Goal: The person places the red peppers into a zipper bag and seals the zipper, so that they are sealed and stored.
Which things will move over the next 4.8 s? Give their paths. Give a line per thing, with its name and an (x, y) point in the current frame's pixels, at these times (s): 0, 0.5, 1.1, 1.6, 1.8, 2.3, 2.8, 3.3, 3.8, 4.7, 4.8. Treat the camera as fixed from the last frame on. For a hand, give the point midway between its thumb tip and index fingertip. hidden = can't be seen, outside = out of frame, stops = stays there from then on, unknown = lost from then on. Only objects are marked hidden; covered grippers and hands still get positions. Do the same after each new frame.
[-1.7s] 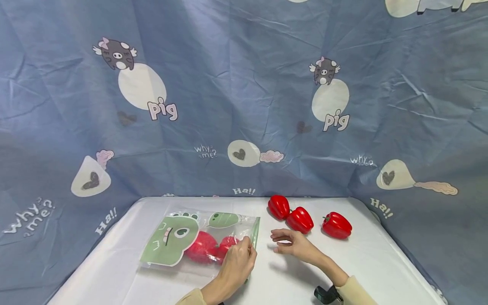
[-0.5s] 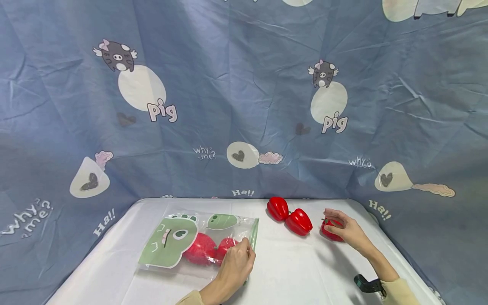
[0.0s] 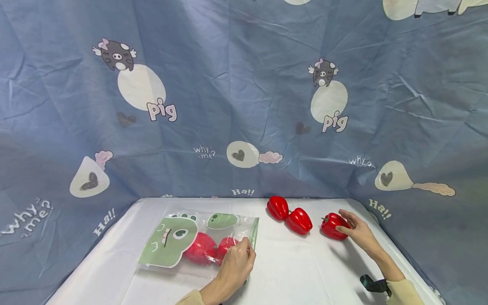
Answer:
red bell pepper: (335, 227) (336, 227) (334, 228) (332, 223) (330, 223) (316, 222) (302, 229) (280, 235) (265, 240) (251, 237) (251, 237)
right hand: (332, 219) (336, 223) (336, 228) (334, 224) (332, 222) (318, 221) (303, 225) (281, 232) (266, 236) (254, 235) (253, 236)

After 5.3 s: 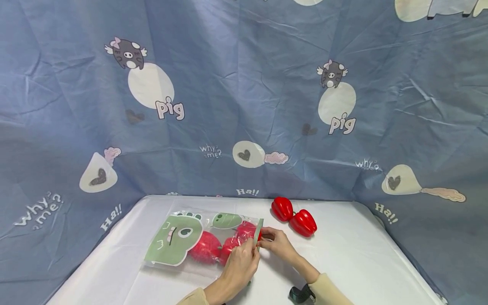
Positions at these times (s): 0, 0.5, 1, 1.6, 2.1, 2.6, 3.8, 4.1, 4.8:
right hand: (252, 237) (247, 235) (258, 233) (275, 231) (289, 224) (300, 218) (305, 224) (305, 222) (301, 222)

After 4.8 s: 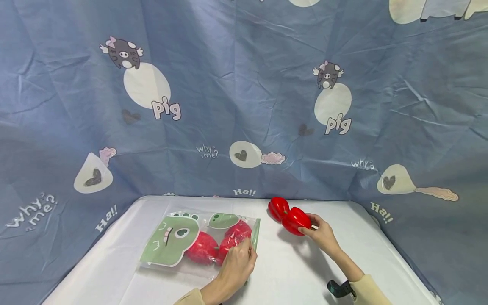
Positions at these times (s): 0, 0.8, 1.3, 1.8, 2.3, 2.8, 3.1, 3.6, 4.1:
red bell pepper: (296, 221) (275, 236) (267, 239) (262, 241) (259, 240) (255, 238) (250, 237) (244, 235) (240, 234)
right hand: (297, 222) (276, 234) (268, 237) (262, 237) (259, 237) (259, 237) (254, 237) (249, 236) (246, 235)

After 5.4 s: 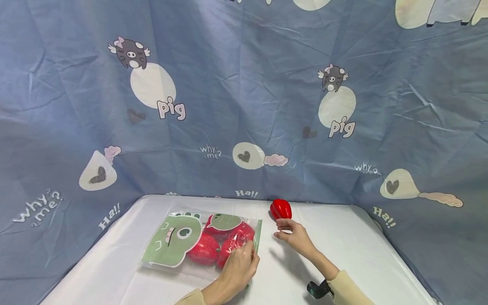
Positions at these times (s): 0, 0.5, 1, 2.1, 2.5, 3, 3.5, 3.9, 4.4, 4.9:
red bell pepper: (281, 210) (281, 210) (281, 210) (281, 211) (281, 211) (285, 213) (286, 216) (283, 222) (281, 228) (275, 237)
right hand: (270, 228) (276, 223) (282, 215) (283, 213) (282, 212) (288, 214) (288, 217) (285, 221) (283, 227) (277, 235)

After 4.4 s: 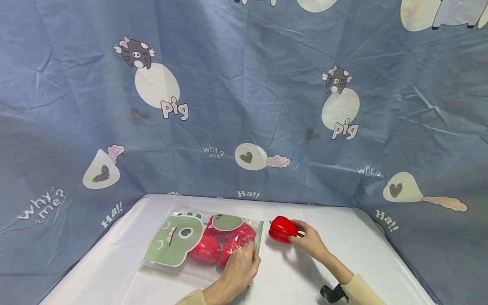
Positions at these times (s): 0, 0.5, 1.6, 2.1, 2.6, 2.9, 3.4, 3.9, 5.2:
red bell pepper: (283, 230) (277, 238) (265, 242) (261, 242) (254, 239) (250, 237) (244, 237) stops
left hand: (250, 256) (250, 255) (251, 256) (251, 256) (251, 255) (252, 256) (251, 256) (251, 256) (248, 274)
right hand: (285, 228) (279, 237) (265, 240) (263, 240) (257, 240) (254, 239) (250, 239) (250, 239) (260, 257)

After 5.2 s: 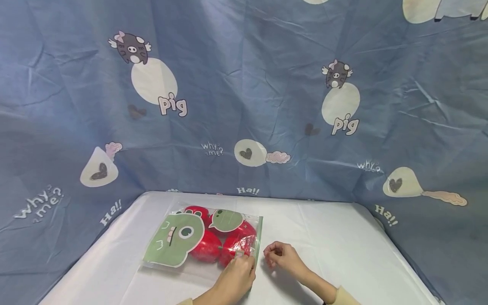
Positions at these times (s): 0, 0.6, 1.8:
left hand: (248, 270) (244, 287) (245, 283)
right hand: (260, 254) (254, 269) (247, 270)

